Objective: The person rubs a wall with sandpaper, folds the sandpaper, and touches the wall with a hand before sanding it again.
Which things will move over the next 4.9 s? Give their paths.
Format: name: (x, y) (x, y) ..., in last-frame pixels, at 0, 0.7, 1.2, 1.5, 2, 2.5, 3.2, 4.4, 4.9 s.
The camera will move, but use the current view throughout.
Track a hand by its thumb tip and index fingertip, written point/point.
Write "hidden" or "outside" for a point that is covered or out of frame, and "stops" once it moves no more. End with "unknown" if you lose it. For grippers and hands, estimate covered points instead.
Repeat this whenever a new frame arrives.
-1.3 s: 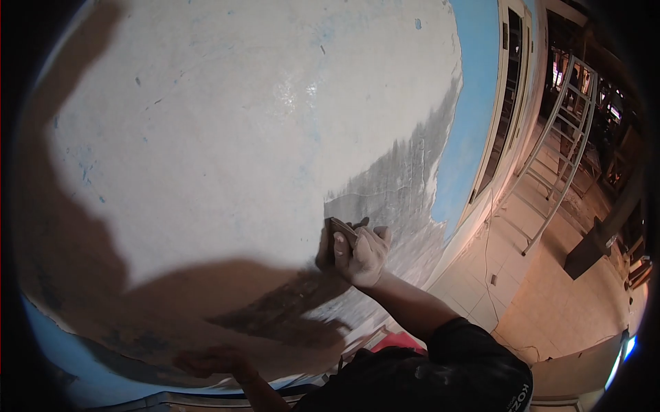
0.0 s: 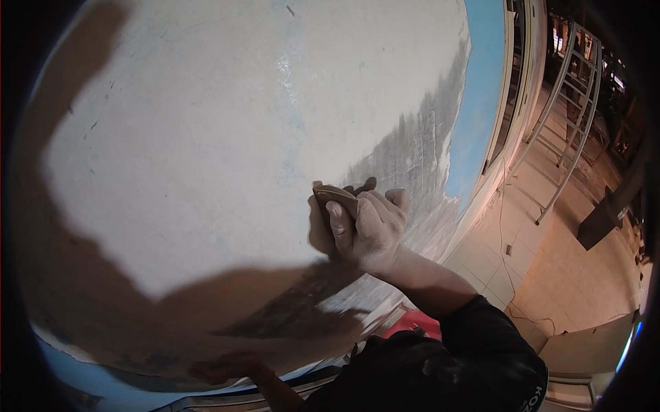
folded brown sandpaper: (335, 202) (334, 203) (340, 211) (341, 191) (344, 236) (336, 214) (340, 228) (339, 230) (338, 213)
right hand: (329, 204)/(353, 221) (330, 206)/(348, 225) (333, 209)/(350, 231) (336, 199)/(339, 200) (338, 235)/(356, 251) (334, 217)/(341, 220) (333, 229)/(353, 245) (336, 231)/(348, 241) (333, 212)/(350, 228)

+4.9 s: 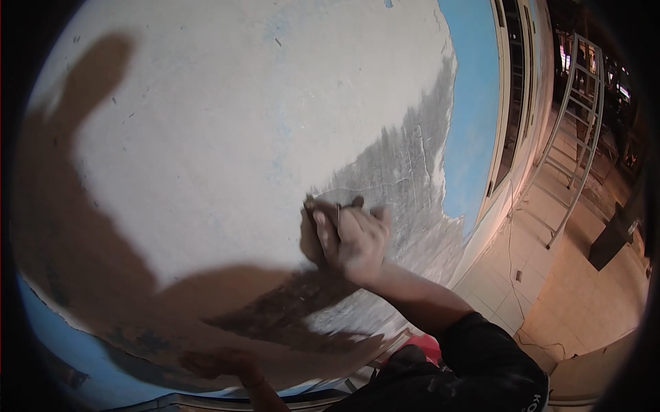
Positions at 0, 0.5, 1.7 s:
folded brown sandpaper: (325, 213) (324, 215) (321, 200)

